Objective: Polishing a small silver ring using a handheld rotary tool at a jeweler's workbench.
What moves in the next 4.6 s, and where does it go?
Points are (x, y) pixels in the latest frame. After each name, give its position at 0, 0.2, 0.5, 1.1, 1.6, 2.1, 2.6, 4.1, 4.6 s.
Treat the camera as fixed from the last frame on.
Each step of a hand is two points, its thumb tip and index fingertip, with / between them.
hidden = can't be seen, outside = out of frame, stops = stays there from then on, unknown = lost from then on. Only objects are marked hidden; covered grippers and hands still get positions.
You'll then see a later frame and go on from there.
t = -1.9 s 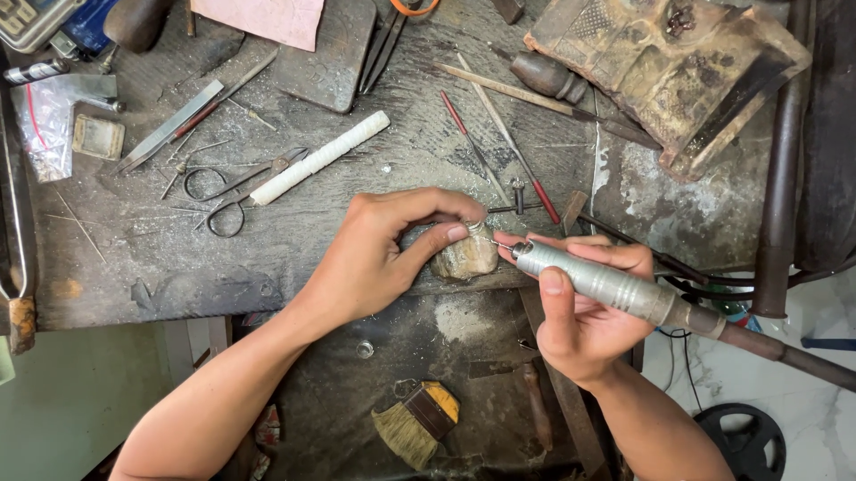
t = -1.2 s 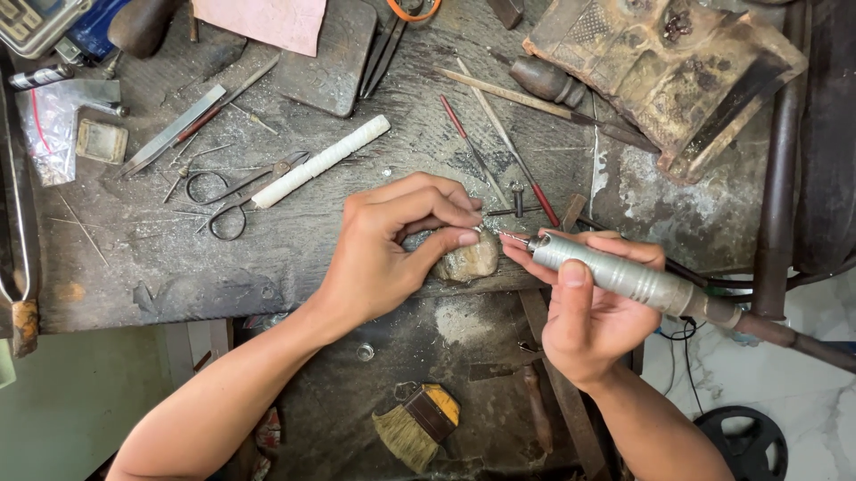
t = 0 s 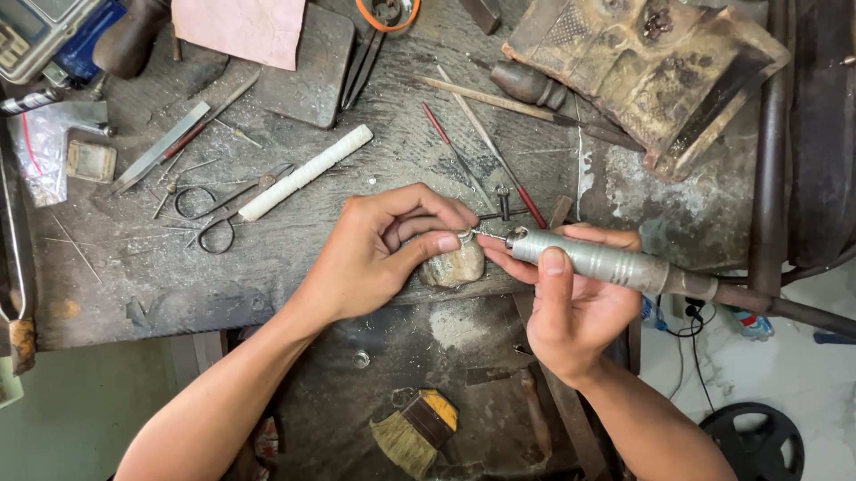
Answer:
left hand: (457, 240)/(461, 229) (456, 242)/(455, 244) (457, 241)/(445, 245) (458, 241)/(440, 245) stops
right hand: (544, 254)/(573, 238) (539, 255)/(567, 239) (536, 257)/(553, 241) (538, 257)/(557, 242) (535, 258)/(557, 242) (530, 259)/(556, 243) (523, 257)/(536, 235) (525, 258)/(546, 235) (525, 259)/(547, 239)

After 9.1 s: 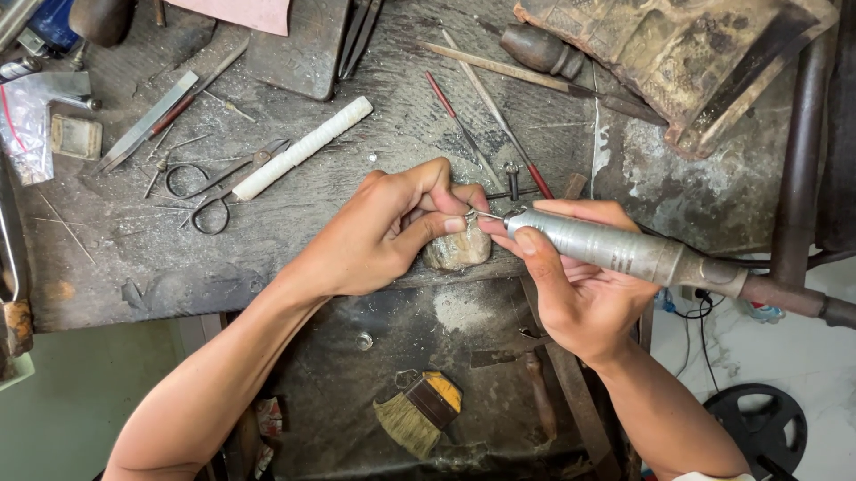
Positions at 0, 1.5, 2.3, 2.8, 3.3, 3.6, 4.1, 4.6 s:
silver handheld rotary tool: (599, 244) (640, 246) (606, 248) (601, 248) (599, 251) (596, 257) (596, 259) (611, 262)
right hand: (524, 237)/(545, 214) (589, 250)/(624, 206) (552, 239)/(568, 218) (540, 238)/(560, 215) (528, 240)/(545, 216) (521, 242)/(540, 220) (519, 245)/(540, 216) (546, 248)/(567, 218)

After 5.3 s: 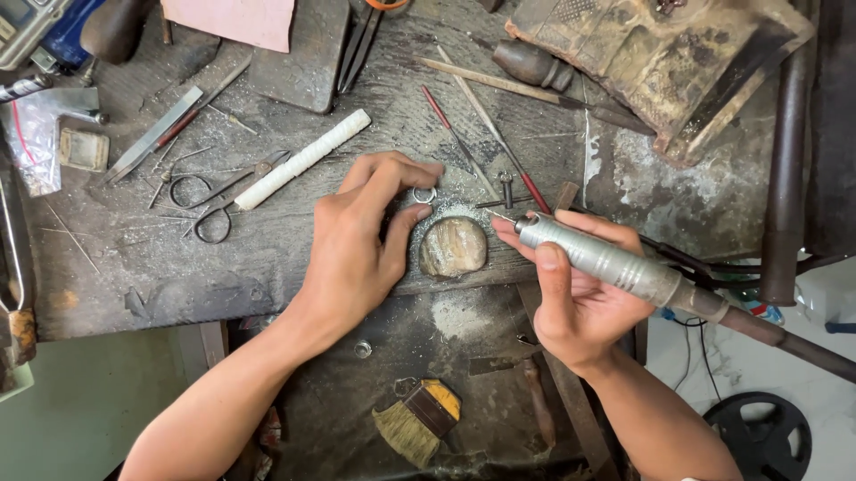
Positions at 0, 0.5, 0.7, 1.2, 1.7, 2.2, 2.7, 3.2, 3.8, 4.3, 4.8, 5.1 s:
small silver ring: (424, 194) (423, 192) (423, 192) (423, 192) (443, 206) (463, 219) stops
silver handheld rotary tool: (602, 261) (587, 267) (582, 269) (573, 280) (602, 256) (596, 261) (591, 263) (575, 290) (578, 282) (581, 275) stops
white wax stick: (302, 159) (302, 144) (323, 158) (432, 239) (306, 144) stops
left hand: (419, 202)/(427, 190) (304, 142)/(294, 125) (336, 161)/(319, 153) (433, 245)/(434, 233) (418, 206)/(450, 182) (458, 224)/(472, 214) (459, 224)/(449, 227) (459, 222)/(440, 231) (459, 223)/(440, 234) (460, 221)/(440, 232) (462, 222)/(437, 235) (460, 229)/(429, 238)
right hand: (538, 247)/(558, 218) (525, 257)/(550, 223) (520, 266)/(544, 231) (515, 283)/(532, 239) (540, 251)/(568, 220) (539, 252)/(562, 231) (530, 250)/(557, 230) (507, 262)/(542, 232) (511, 257)/(539, 226) (511, 252)/(535, 222) (509, 252)/(533, 222) (505, 253)/(526, 222)

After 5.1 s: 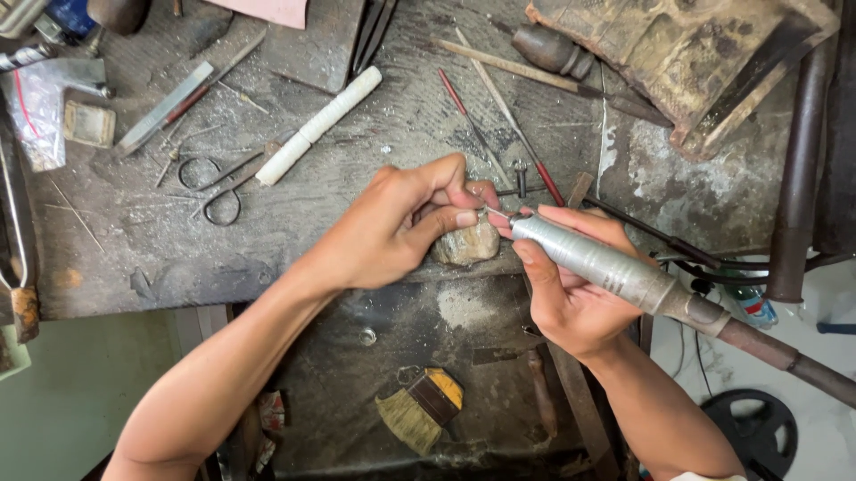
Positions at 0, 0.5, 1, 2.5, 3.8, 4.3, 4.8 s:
silver handheld rotary tool: (597, 263) (608, 267) (614, 264) (635, 240) (642, 238) (619, 248) (622, 239)
left hand: (475, 216)/(445, 224) (472, 206)/(481, 186) (474, 212)/(479, 184) (480, 223)/(452, 191) (478, 225)/(447, 195) (478, 224)/(466, 204) (472, 221)/(472, 205)
right hand: (521, 242)/(543, 210) (537, 248)/(567, 218) (538, 248)/(569, 216) (586, 233)/(599, 202) (602, 235)/(604, 203) (569, 244)/(571, 215) (577, 236)/(585, 209)

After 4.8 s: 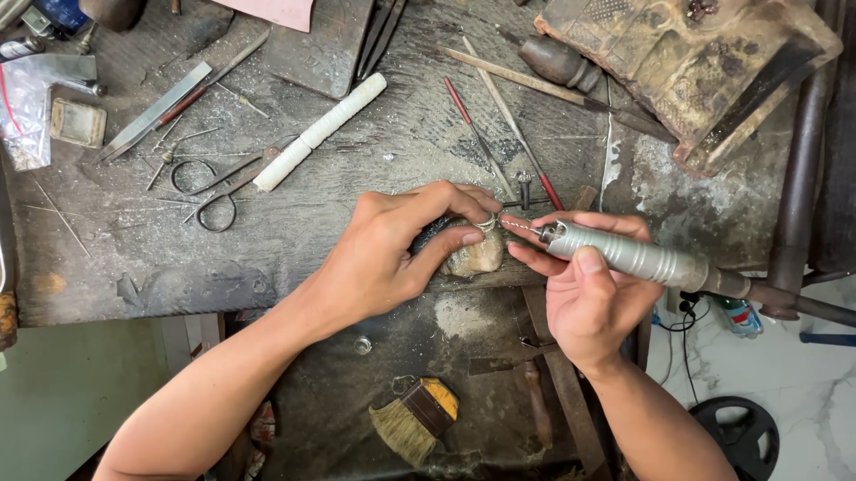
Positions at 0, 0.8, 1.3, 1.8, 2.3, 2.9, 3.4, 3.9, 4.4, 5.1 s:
silver handheld rotary tool: (626, 255) (623, 256) (617, 247) (624, 243) (628, 241) (620, 241) (617, 238) (616, 241) (626, 251) (622, 242)
left hand: (479, 234)/(479, 219) (478, 236)/(475, 209) (484, 244)/(472, 210) (485, 243)/(469, 216) (487, 247)/(476, 212) (484, 254)/(464, 212) (485, 255)/(463, 211) (485, 241)/(484, 213) (476, 225)/(467, 211) (486, 231)/(485, 223)
right hand: (581, 250)/(589, 224) (573, 254)/(583, 218) (574, 247)/(574, 217) (582, 245)/(580, 213) (589, 242)/(586, 209) (583, 242)/(581, 210) (581, 241)/(580, 210) (574, 244)/(578, 210) (578, 251)/(594, 221) (575, 238)/(589, 213)

